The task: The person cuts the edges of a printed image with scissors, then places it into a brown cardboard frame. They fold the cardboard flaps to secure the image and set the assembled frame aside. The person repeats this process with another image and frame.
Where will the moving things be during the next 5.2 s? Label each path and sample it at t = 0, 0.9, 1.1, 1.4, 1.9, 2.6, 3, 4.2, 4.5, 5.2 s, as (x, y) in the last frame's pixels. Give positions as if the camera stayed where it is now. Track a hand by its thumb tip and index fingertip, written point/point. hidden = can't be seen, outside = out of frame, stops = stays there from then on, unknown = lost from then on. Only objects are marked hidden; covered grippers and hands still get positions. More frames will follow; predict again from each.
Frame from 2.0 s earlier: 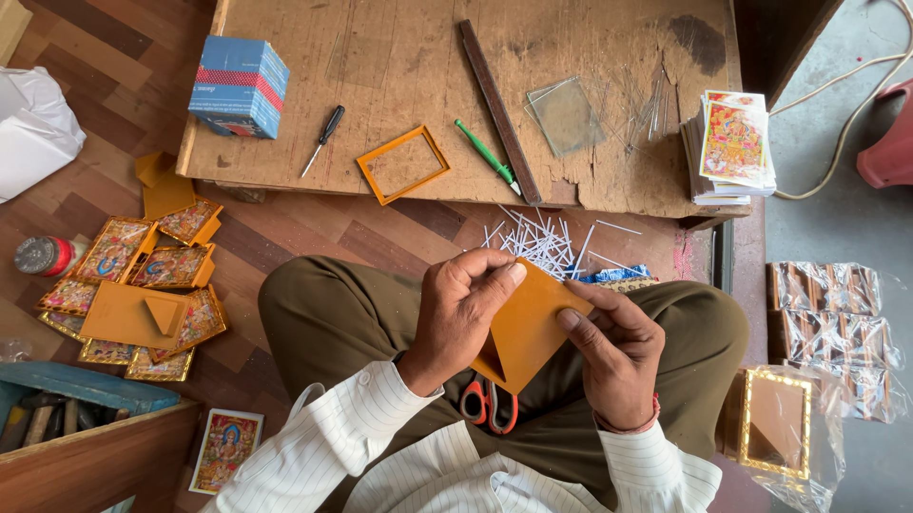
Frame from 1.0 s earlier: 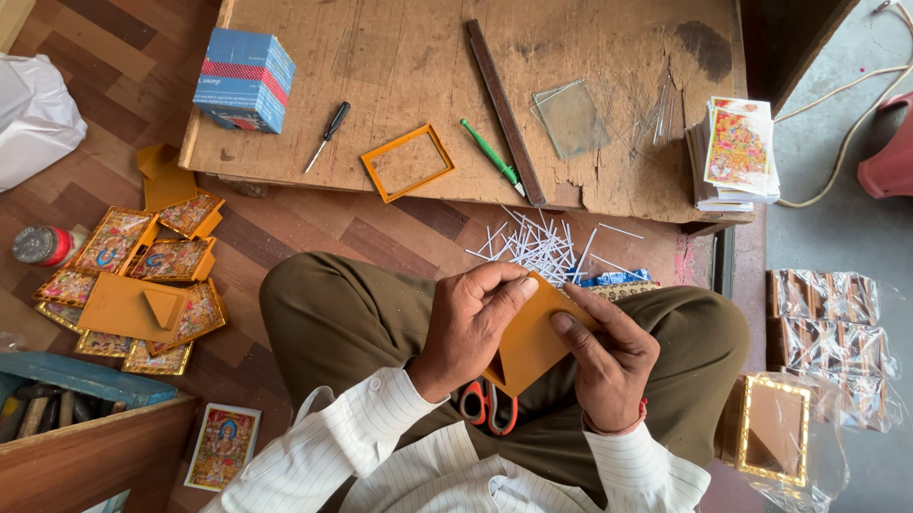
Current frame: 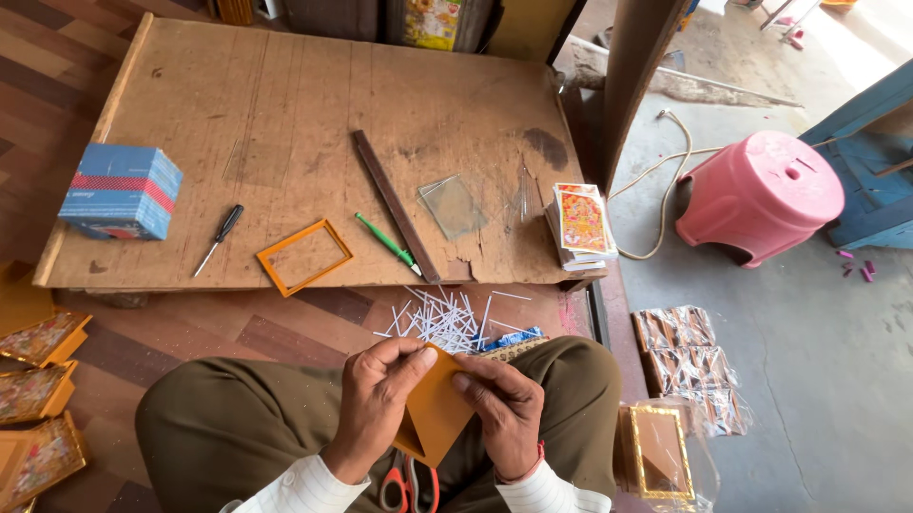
orange frame backing with stand: (435, 406) (471, 359) (472, 358) (466, 360) (427, 364) (131, 222) (151, 219) stops
orange rectangular frame border: (304, 256) (304, 256) (304, 256) (304, 256) (304, 256) (304, 256) (304, 256) (320, 265) stops
small clear glass pane: (452, 207) (452, 207) (452, 207) (452, 207) (452, 207) (452, 207) (452, 207) (456, 209) (458, 213) (504, 314)
left hand: (431, 352)/(434, 356) (410, 346)/(430, 328) (407, 350)/(430, 333) (419, 354)/(431, 330) (387, 347)/(388, 344) (97, 220)/(98, 221) (121, 236)/(98, 230) (312, 265)/(308, 264) (312, 263)/(306, 263) (460, 282)/(435, 247)
right hand: (461, 381)/(460, 359) (478, 385)/(475, 385) (478, 385)/(473, 390) (486, 387)/(485, 381) (473, 378)/(481, 360) (366, 464)/(354, 458) (396, 433)/(392, 422) (451, 252)/(454, 233) (448, 254)/(456, 246) (533, 293)/(537, 272)

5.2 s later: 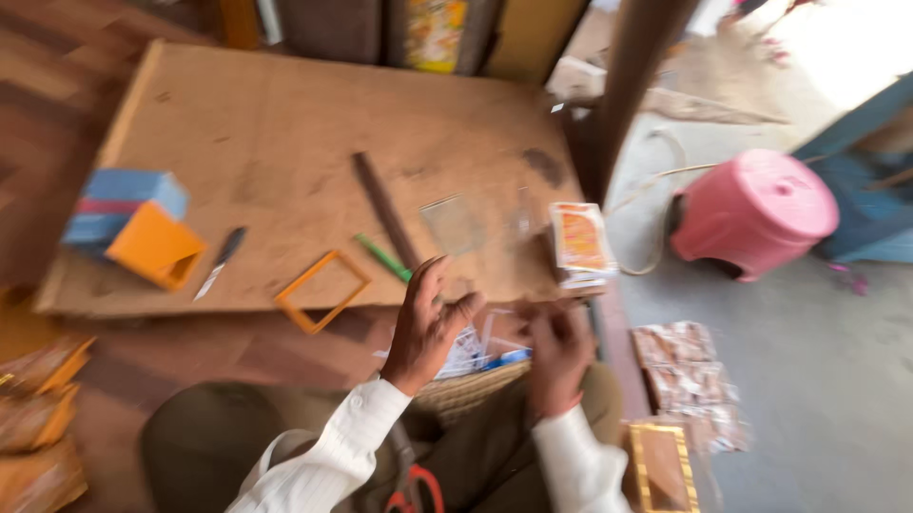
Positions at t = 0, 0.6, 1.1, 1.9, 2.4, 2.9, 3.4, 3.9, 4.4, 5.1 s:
small clear glass pane: (506, 335) hidden hidden hidden hidden hidden hidden hidden (374, 313) hidden
left hand: (463, 304)/(438, 269) (428, 334)/(452, 321) (392, 330)/(422, 301) (385, 342)/(410, 314) (335, 322)/(379, 287) (372, 324)/(374, 288) (368, 334)/(406, 304) (356, 326)/(397, 306) (344, 299)/(385, 268) (411, 337)/(451, 282)
right hand: (534, 314)/(538, 293) (455, 367)/(483, 310) (421, 369)/(448, 314) (402, 377)/(419, 334) (386, 394)/(399, 360) (420, 404)/(419, 390) (389, 374)/(388, 353) (380, 374)/(377, 352) (388, 352)/(384, 330) (393, 332)/(387, 311)

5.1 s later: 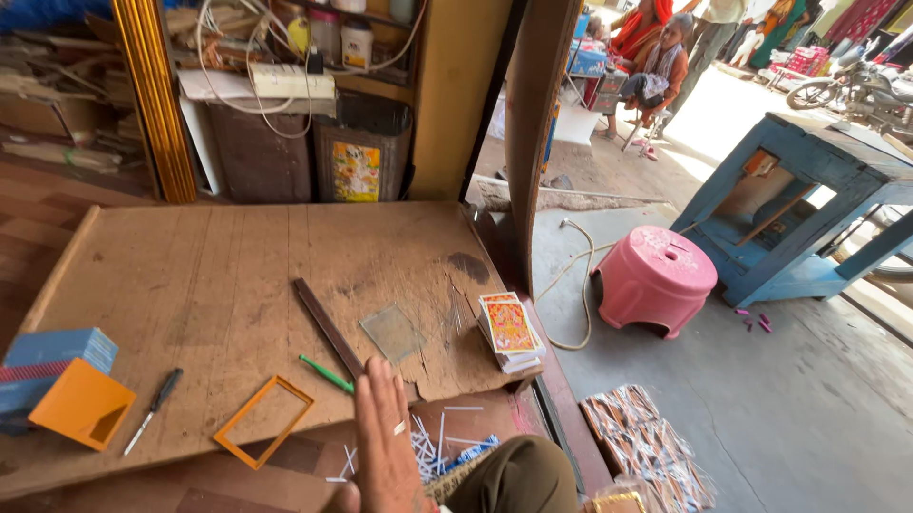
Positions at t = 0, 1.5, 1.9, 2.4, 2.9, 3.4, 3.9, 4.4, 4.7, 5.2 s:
orange rectangular frame border: (264, 422) (276, 419) (329, 403) (342, 403) (348, 405) (342, 411) (348, 407) (306, 397) (294, 395) (281, 392)
small clear glass pane: hidden hidden (380, 429) (351, 409) (354, 409) (346, 416) (352, 410) (311, 397) (299, 396) (284, 391)
left hand: (345, 444)/(382, 384) (250, 411)/(243, 410) (311, 423)/(310, 415) (320, 423)/(327, 415) (324, 428)/(329, 420) (317, 429)/(324, 419) (327, 426)/(335, 414) (288, 417)/(292, 409) (277, 415)/(280, 410) (269, 408)/(261, 412)
right hand: (331, 446)/(324, 426) (425, 457)/(415, 453) (397, 440)/(386, 435) (385, 438)/(377, 434) (386, 437)/(381, 435) (379, 437)/(373, 434) (386, 433)/(384, 426) (332, 435)/(346, 404) (323, 433)/(334, 402) (321, 417)/(322, 396)

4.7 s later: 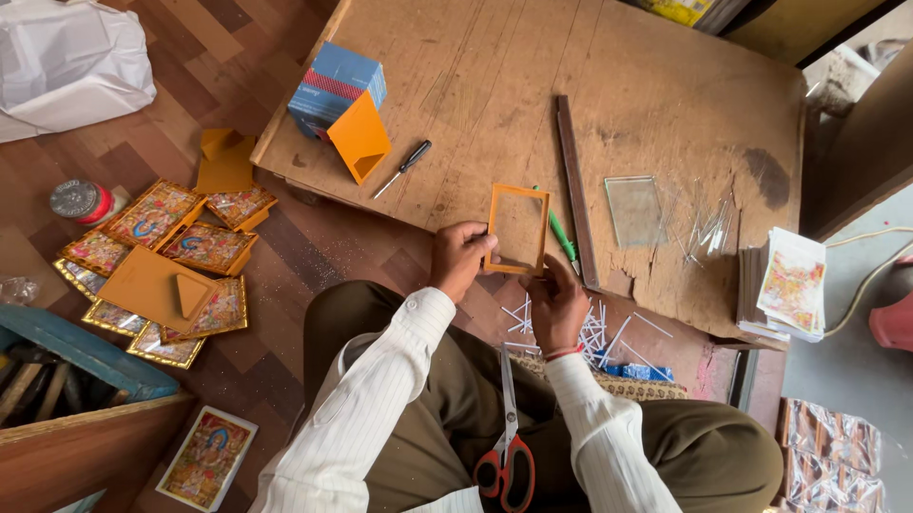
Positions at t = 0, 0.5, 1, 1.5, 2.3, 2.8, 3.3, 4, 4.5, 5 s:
orange rectangular frame border: (516, 229) (502, 217) (501, 216) stops
small clear glass pane: (518, 231) (503, 217) (502, 216) (503, 216) hidden hidden hidden hidden hidden hidden
long dark brown straightedge: (576, 191) (576, 191) (576, 182) (576, 180) (515, 209) stops
green glass cutter: (561, 234) (561, 234) (561, 234) (561, 234) (561, 234) (561, 226) (650, 293) (553, 275) (551, 200) (556, 196)
left hand: (493, 239)/(495, 233) (484, 224)/(475, 223) (483, 220)/(475, 210) (511, 226)/(515, 200) (514, 255)/(519, 188) stops
right hand: (524, 279)/(545, 256) (525, 260)/(534, 241) (567, 261)/(585, 249) (584, 264)/(591, 259) (503, 296)/(522, 287) (562, 238)/(573, 237) (617, 280)/(612, 281) (542, 268)/(545, 255) (537, 196)/(538, 190) (543, 188)/(542, 185)

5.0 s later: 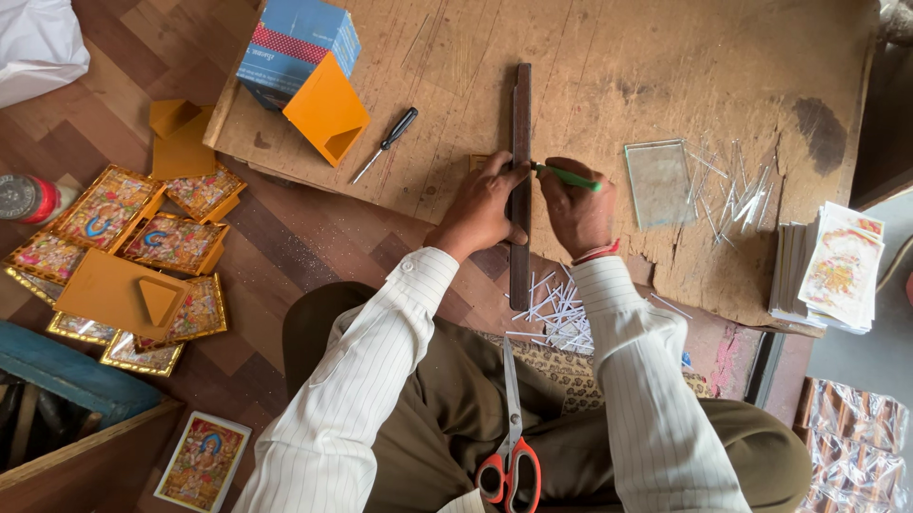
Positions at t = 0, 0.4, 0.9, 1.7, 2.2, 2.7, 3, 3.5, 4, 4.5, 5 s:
orange rectangular frame border: (495, 194) (495, 194) (495, 194) (498, 199) (514, 204) (533, 202) (536, 200) (551, 208) (547, 201) (553, 220) (544, 263)
small clear glass pane: hidden hidden hidden (500, 199) (515, 206) (535, 206) (538, 201) (552, 212) (546, 203) (552, 222) (544, 265)
long dark brown straightedge: (521, 187) (521, 187) (520, 189) (580, 173) stops
green glass cutter: (568, 175) (565, 159) (563, 266) (579, 263) (590, 248) (591, 278) (628, 269) (610, 274) (680, 266) (602, 273) (625, 283)
left hand: (522, 244)/(528, 166) (519, 244)/(527, 165) (519, 245)/(525, 166) (481, 232)/(462, 232) (495, 231)/(487, 225) (503, 230)/(495, 223) (505, 231)/(495, 221) (512, 235)/(505, 225) (510, 230)/(504, 221) (527, 239)/(520, 229) (520, 247)/(531, 230)
right hand: (552, 167)/(551, 161) (541, 156)/(540, 161) (545, 258)/(542, 261) (567, 256)/(578, 250) (549, 241)/(546, 250) (565, 258)/(564, 267) (599, 253)/(596, 256) (582, 261)/(577, 260) (646, 246)/(639, 240) (568, 255)/(563, 235) (587, 270)/(586, 259)

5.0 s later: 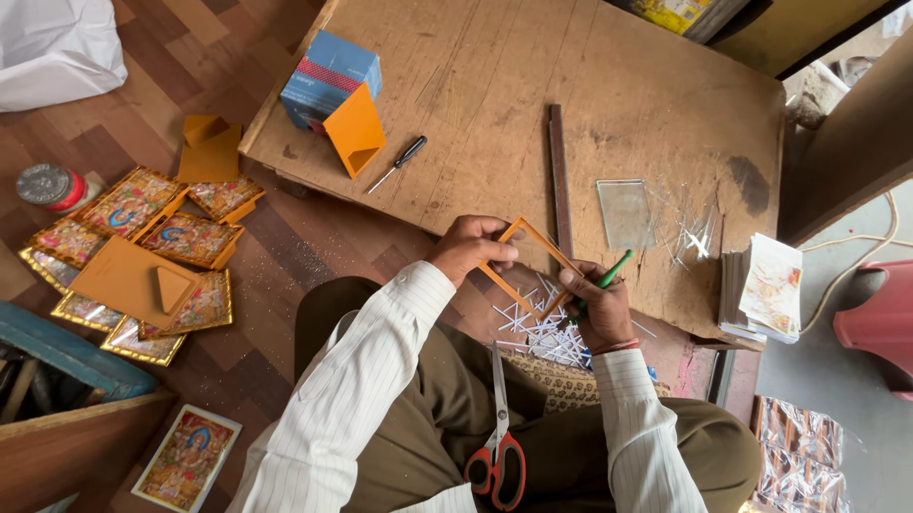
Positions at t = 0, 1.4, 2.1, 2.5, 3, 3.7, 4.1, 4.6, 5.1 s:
orange rectangular frame border: (531, 269) (532, 263) (522, 249) (493, 221) stops
small clear glass pane: (531, 269) (532, 263) (524, 249) (495, 220) (495, 223) hidden hidden hidden hidden
long dark brown straightedge: (561, 195) (561, 195) (561, 195) (561, 192) (563, 192) (532, 200) stops
green glass cutter: (599, 285) (609, 294) (582, 295) (587, 262) (579, 283) (533, 293) (570, 288) (592, 280) (558, 279)
left hand: (512, 250)/(521, 239) (509, 237)/(521, 236) (500, 239)/(500, 231) (471, 215)/(460, 214) (470, 218)/(458, 199) (526, 255)/(524, 194) (518, 264)/(527, 201) stops
right hand: (567, 275)/(566, 267) (576, 281)/(574, 276) (554, 277)/(551, 270) (562, 259)/(568, 254) (558, 281)/(569, 276) (511, 286)/(530, 279) (556, 272)/(555, 275) (578, 269)/(573, 255) (549, 275)/(551, 254)

